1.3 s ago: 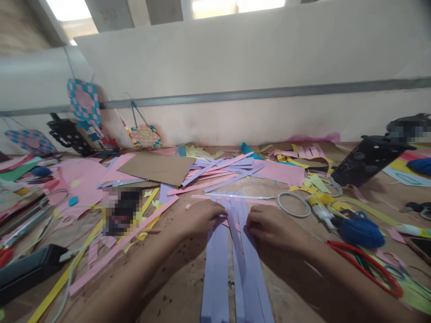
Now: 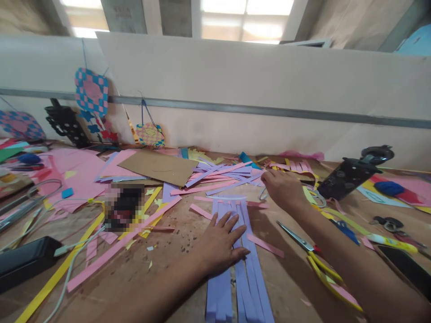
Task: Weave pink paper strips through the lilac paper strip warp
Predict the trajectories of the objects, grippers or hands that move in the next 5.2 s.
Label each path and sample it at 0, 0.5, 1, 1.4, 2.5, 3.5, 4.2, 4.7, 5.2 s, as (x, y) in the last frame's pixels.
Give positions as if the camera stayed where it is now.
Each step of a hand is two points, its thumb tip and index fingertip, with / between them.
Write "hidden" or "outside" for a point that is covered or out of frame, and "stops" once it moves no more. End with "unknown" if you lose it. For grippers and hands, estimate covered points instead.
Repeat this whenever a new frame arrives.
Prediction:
white tape roll: (269, 192) (257, 188) (259, 189) (259, 186) (252, 182) (248, 180) stops
left hand: (250, 252)/(247, 229) (249, 247)/(247, 225) (261, 233)/(250, 208) (261, 235)/(250, 210) (261, 237)/(250, 211) (260, 228)/(245, 204) (255, 232)/(241, 206) (255, 229)/(242, 205) (245, 228)/(232, 206)
right hand: (265, 179)/(264, 182) (267, 175)/(264, 178) (264, 184)/(263, 187) (265, 179)/(262, 181) (250, 175)/(252, 171) (244, 173)/(245, 168) (241, 169)/(242, 162) stops

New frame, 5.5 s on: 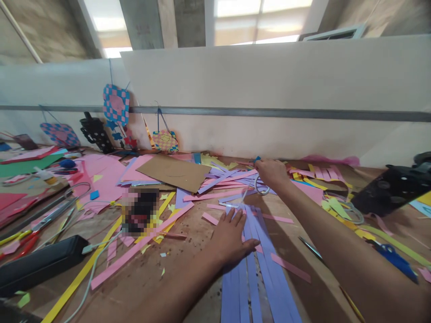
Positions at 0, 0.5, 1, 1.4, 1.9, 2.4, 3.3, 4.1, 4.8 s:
white tape roll: (263, 184) (258, 179) (254, 172) (261, 172) (274, 184) stops
left hand: (260, 242)/(247, 215) (261, 243)/(246, 215) (261, 243)/(246, 215) (257, 231)/(246, 211) (244, 228)/(241, 214) (250, 234)/(247, 215) (251, 237)/(248, 217) (214, 229)/(219, 229) (232, 229)/(234, 214)
right hand: (255, 173)/(257, 166) (251, 167)/(253, 160) (247, 161)/(251, 155) (271, 151)/(275, 150) (304, 174)/(302, 170) (256, 219)/(246, 210) (254, 223)/(245, 212) (289, 264)/(288, 269) (264, 236)/(252, 226)

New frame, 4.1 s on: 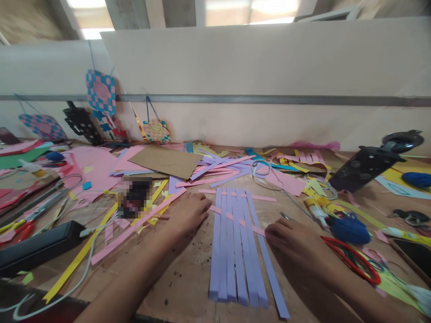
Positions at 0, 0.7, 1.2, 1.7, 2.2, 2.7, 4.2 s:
left hand: (204, 210)/(209, 210) (221, 210)/(223, 197) (222, 210)/(221, 196) (222, 210)/(222, 196) (222, 210)/(223, 196) (225, 211)/(224, 195) (236, 224)/(236, 204)
right hand: (269, 234)/(269, 239) (249, 213)/(238, 206) (236, 215)/(226, 205) (236, 215)/(225, 206) (235, 215)/(225, 206) (240, 214)/(229, 205) (247, 214)/(235, 204)

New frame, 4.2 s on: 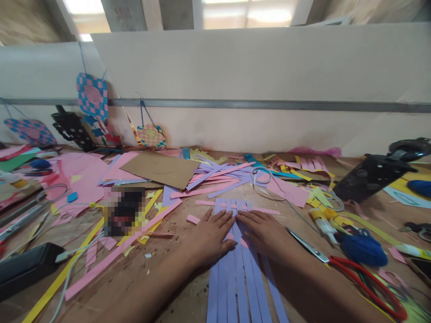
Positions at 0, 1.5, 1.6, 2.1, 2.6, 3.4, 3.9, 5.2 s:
left hand: (237, 242)/(236, 218) (249, 257)/(246, 228) (249, 258)/(247, 228) unknown
right hand: (249, 229)/(235, 217) (259, 240)/(248, 221) (261, 239)/(250, 221) (262, 240)/(249, 225) (261, 241)/(249, 224) (261, 241)/(249, 223) (258, 244)/(245, 232) (258, 245)/(246, 231)

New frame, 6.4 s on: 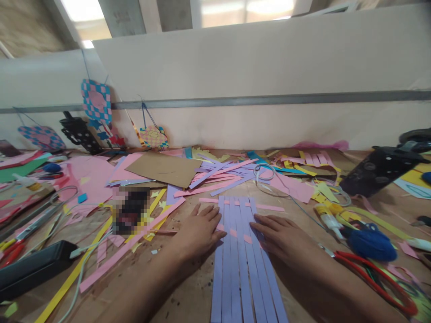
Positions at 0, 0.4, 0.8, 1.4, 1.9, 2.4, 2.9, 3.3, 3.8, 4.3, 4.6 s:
left hand: (225, 230)/(223, 217) (226, 231)/(224, 218) (224, 230)/(224, 219) (226, 233)/(223, 218) (227, 234)/(224, 218) (227, 233)/(224, 216) (227, 234)/(224, 217) (227, 231)/(224, 215) (220, 222)/(221, 208) (218, 221)/(222, 213) (216, 219)/(221, 207)
right hand: (259, 240)/(249, 227) (260, 239)/(249, 226) (258, 240)/(249, 227) (258, 241)/(248, 229) (259, 240)/(248, 228) (264, 239)/(253, 223) (264, 240)/(253, 224) (264, 241)/(252, 223) (271, 233)/(259, 220) (355, 208)/(346, 205) (388, 211)/(370, 207)

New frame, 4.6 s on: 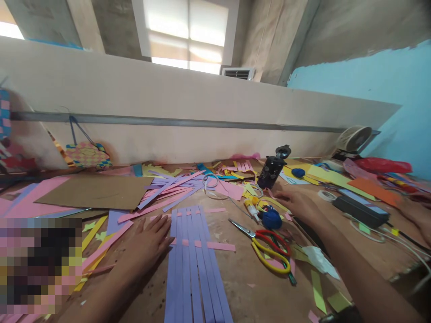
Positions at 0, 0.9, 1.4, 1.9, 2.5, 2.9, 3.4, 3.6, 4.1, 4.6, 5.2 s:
white tape roll: (211, 183) (211, 183) (207, 182) (216, 168) (243, 161) (282, 211) (312, 249) (322, 270) (363, 316) outside outside
left hand: (169, 237)/(175, 223) (167, 238)/(174, 226) (166, 238)/(173, 225) (166, 239)/(173, 230) (180, 213)/(185, 196) (264, 206)/(256, 190) (302, 238)/(276, 242) (315, 262)/(283, 258) (356, 313)/(318, 296) (310, 301)/(292, 292) outside
right hand: (277, 198)/(271, 197) (238, 179)/(239, 176) (209, 186)/(210, 181) (217, 168)/(217, 166) (255, 162)/(250, 161) (294, 202)/(280, 197) (325, 248)/(305, 220) (326, 266)/(322, 245) (350, 310)/(336, 305) (375, 316)/(350, 301) (370, 322)/(354, 312)

